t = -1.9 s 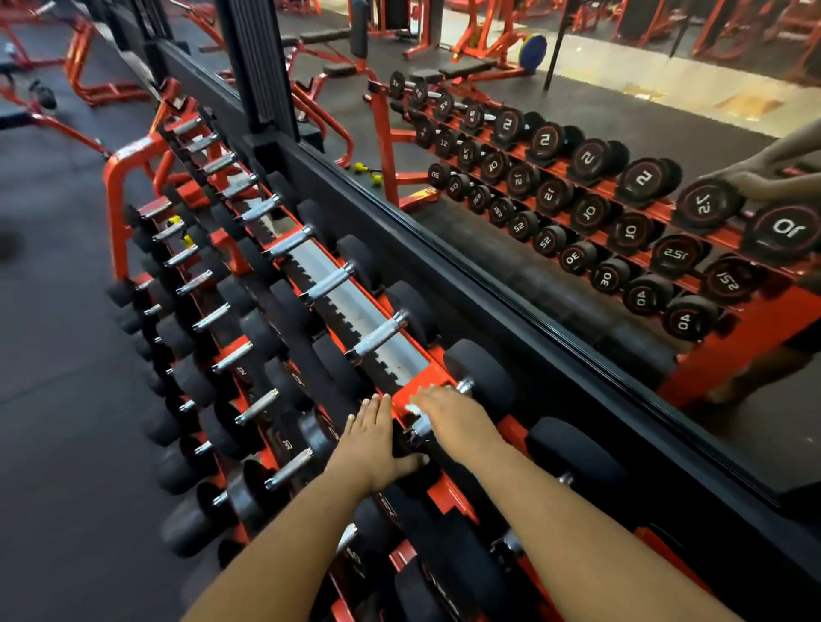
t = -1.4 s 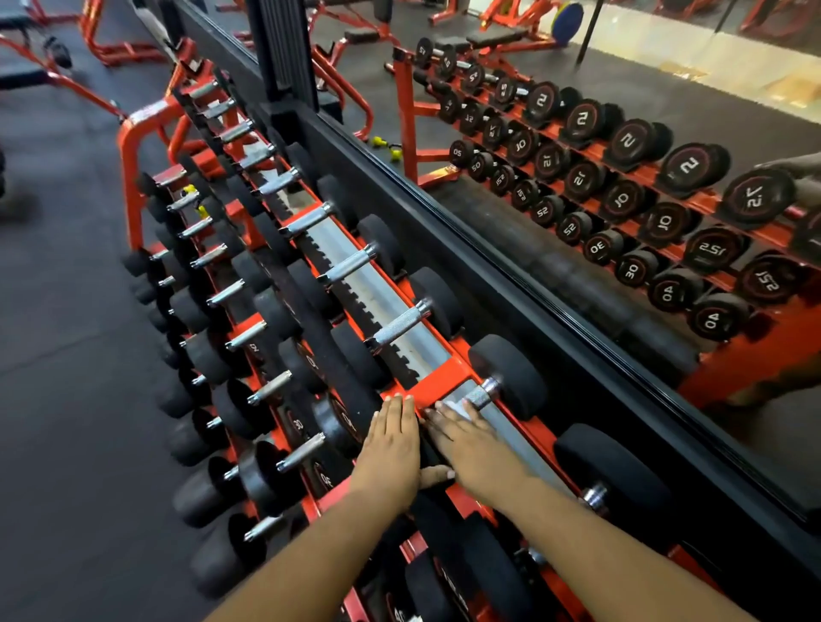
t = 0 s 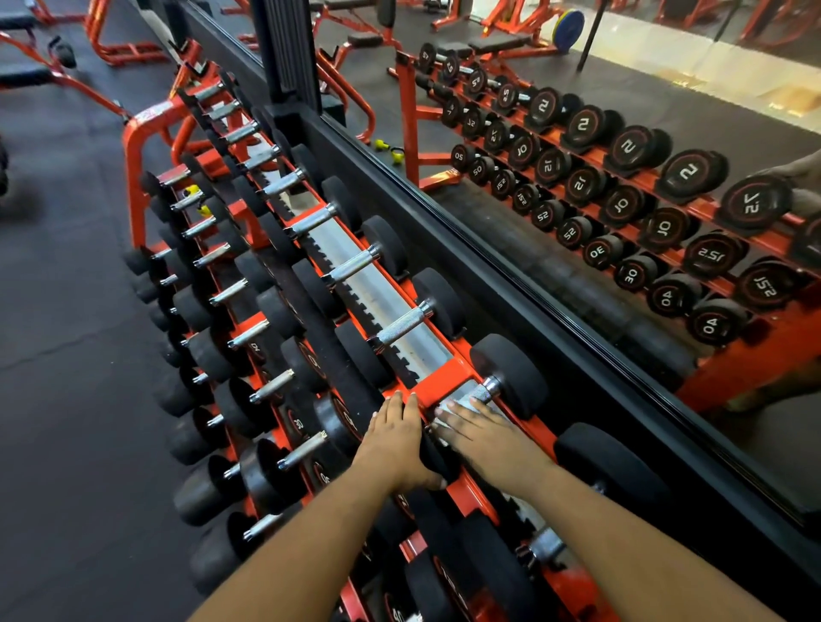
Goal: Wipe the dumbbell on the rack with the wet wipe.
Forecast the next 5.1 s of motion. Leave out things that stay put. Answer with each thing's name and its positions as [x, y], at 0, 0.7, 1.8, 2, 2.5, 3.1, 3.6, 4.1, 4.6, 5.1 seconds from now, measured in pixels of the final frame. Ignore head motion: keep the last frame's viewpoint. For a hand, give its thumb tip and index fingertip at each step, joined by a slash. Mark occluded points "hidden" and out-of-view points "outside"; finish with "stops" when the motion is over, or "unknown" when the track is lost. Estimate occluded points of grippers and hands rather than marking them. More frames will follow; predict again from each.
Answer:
white wet wipe: [449, 410] [443, 417] [462, 392] [466, 387] [462, 412] [457, 445] [456, 418] [467, 407] [462, 408] [467, 398]
right hand: [474, 450]/[441, 425] [447, 424]/[448, 411] [452, 449]/[444, 409] [458, 441]/[445, 413] [437, 427]/[424, 411] [472, 444]/[454, 435] [462, 405]/[452, 410] [470, 381]/[463, 389] [474, 374]/[474, 391] [477, 362]/[473, 379]

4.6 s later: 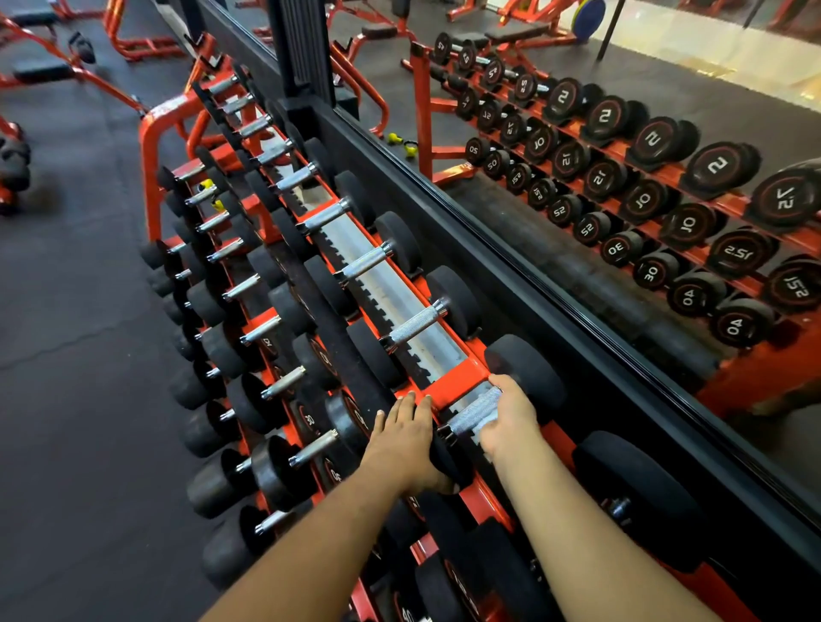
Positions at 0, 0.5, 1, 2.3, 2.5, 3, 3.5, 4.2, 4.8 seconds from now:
white wet wipe: [477, 412] [482, 401] [483, 407] [459, 420] [467, 445] [458, 412] [540, 551] [568, 553] [560, 546]
left hand: [457, 487]/[424, 388] [456, 485]/[423, 386] [455, 485]/[424, 387] [456, 486]/[424, 387] [456, 486]/[424, 387] [455, 488]/[424, 385] [514, 550]/[464, 467] outside/[513, 524] outside/[500, 518]
right hand: [490, 377]/[489, 395] [493, 364]/[488, 382] [501, 383]/[487, 390] [454, 404]/[441, 414] [464, 447]/[453, 442] [451, 454]/[435, 411] [570, 565]/[532, 537] [580, 620]/[548, 562] [571, 589]/[550, 561]

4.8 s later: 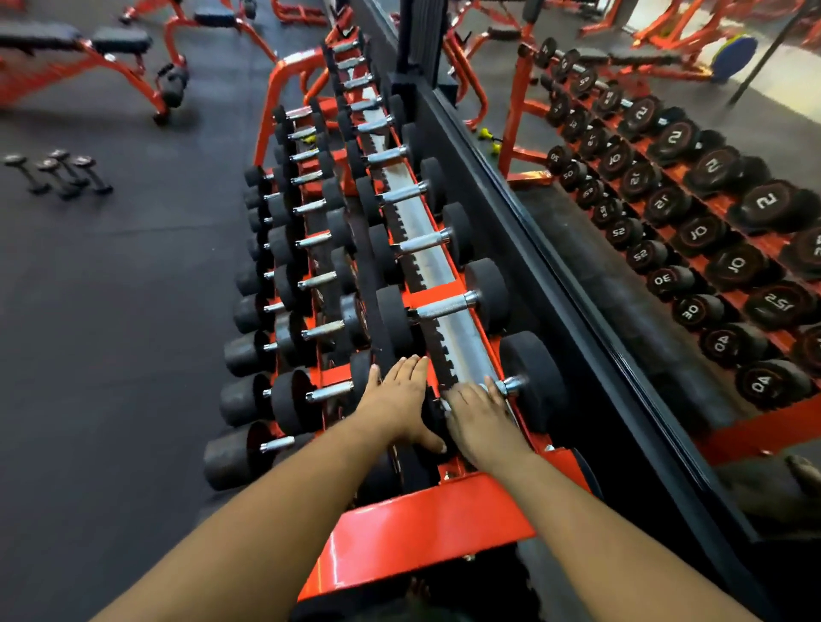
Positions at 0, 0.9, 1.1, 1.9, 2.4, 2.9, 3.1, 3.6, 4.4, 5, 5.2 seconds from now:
white wet wipe: [459, 391] [480, 387] [485, 386] [474, 394] [470, 389] [467, 385] [474, 399] [491, 438] [486, 396] stops
right hand: [454, 414]/[450, 403] [455, 420]/[458, 395] [495, 435]/[483, 403] [483, 438]/[463, 401] [462, 420]/[455, 400] [460, 442]/[455, 397] [494, 421]/[489, 381] [492, 451]/[489, 436] [506, 374]/[492, 378] [494, 372]/[482, 376] [490, 380]/[477, 384]

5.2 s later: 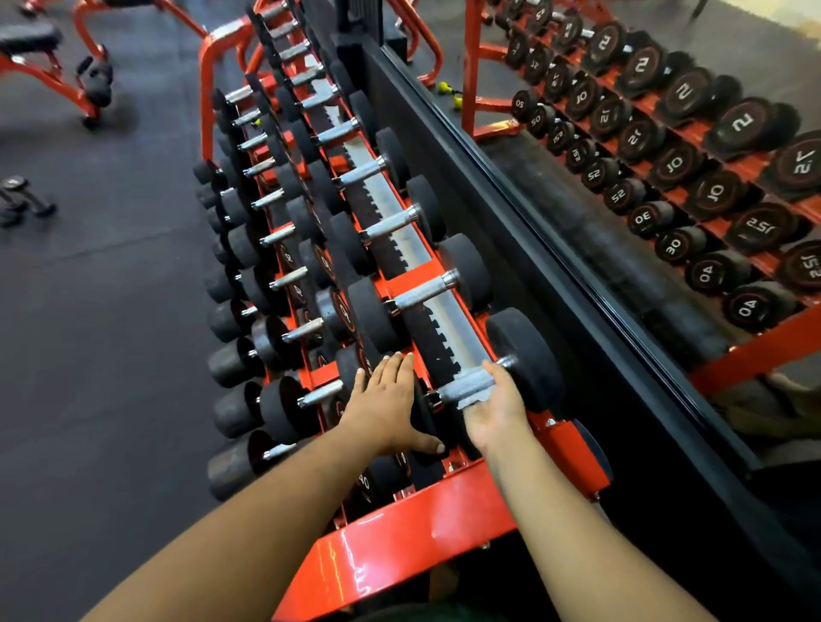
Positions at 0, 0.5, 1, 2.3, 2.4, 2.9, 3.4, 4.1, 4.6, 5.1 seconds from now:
white wet wipe: [472, 386] [449, 392] [477, 367] [471, 423] [463, 402] [483, 379] [460, 408] [471, 378] [453, 402] [386, 467]
left hand: [442, 445]/[406, 347] [442, 446]/[406, 347] [443, 444]/[406, 346] [436, 445]/[410, 347] [435, 445]/[409, 346] [435, 445]/[410, 347] [436, 445]/[409, 346] [434, 445]/[412, 348] [433, 447]/[411, 348] [377, 468]/[373, 458]
right hand: [479, 365]/[466, 371] [442, 391]/[437, 392] [466, 389]/[446, 363] [473, 430]/[477, 406] [448, 411]/[450, 391] [491, 363]/[490, 361] [465, 401]/[456, 393] [479, 411]/[464, 372] [458, 436]/[436, 401] [397, 457]/[404, 458]

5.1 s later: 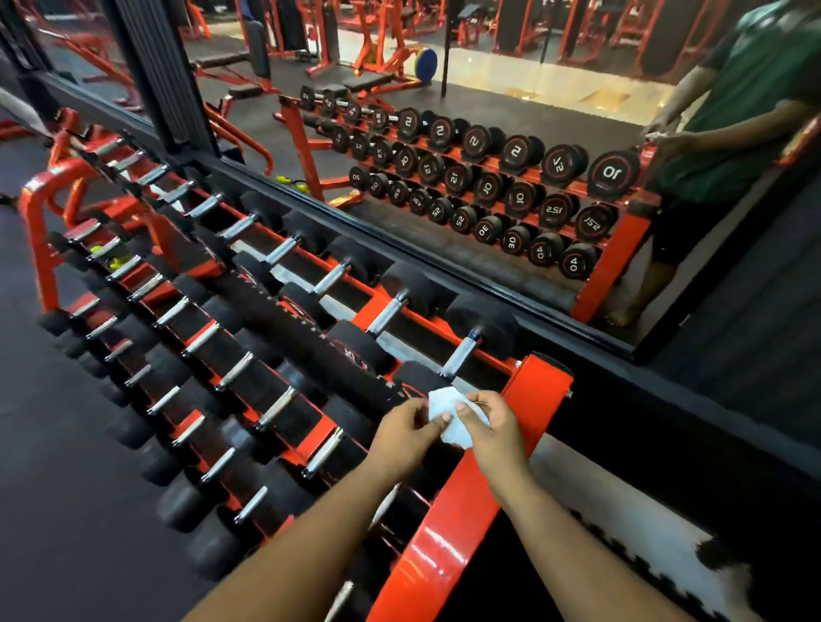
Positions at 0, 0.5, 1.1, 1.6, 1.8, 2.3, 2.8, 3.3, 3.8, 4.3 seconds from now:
white wet wipe: [453, 415] [351, 521] outside outside outside [114, 610] [161, 564] [233, 528] [245, 474] [279, 486]
left hand: [450, 417]/[438, 419] [343, 503]/[321, 535] [308, 620]/outside outside [156, 596]/outside [119, 567]/[126, 576] [171, 524]/[176, 527] [213, 522]/[235, 502] [235, 441]/[248, 455] [274, 480]/[296, 452]
right hand: [458, 404]/[462, 402] [366, 523]/[384, 501] outside outside/[265, 587] outside outside/[123, 597] [156, 568]/[184, 537] [247, 534]/[252, 515] [281, 485]/[258, 465] [289, 489]/[291, 475]

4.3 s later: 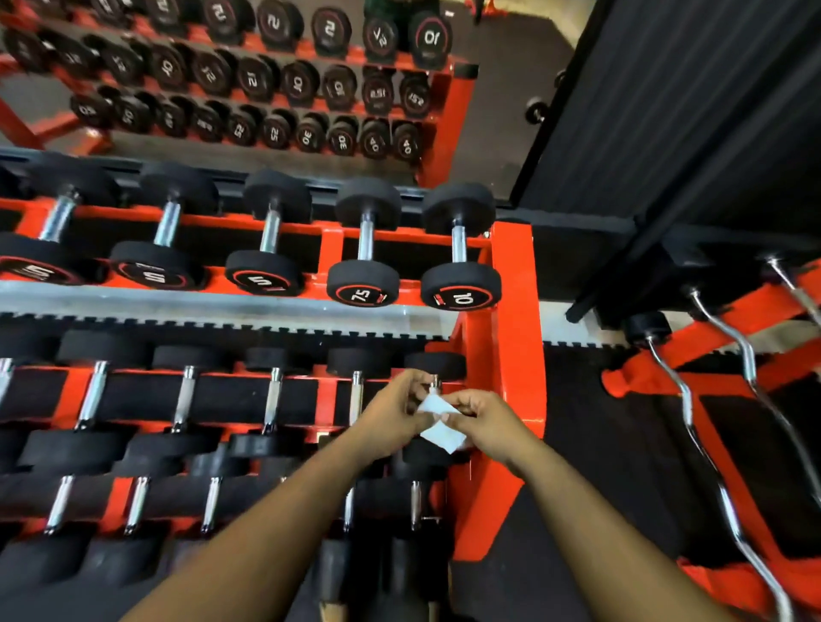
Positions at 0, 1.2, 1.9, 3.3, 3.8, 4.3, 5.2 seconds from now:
white wet wipe: [440, 422] [443, 408] [441, 400] [428, 415] [442, 413] [426, 404] [429, 413]
left hand: [436, 419]/[437, 386] [463, 446]/[402, 428] stops
right hand: [446, 419]/[434, 410] [430, 418]/[430, 410] [429, 390]/[428, 392] [421, 401]/[423, 413] [442, 414]/[433, 412] [440, 405]/[425, 394] [443, 430]/[432, 430]

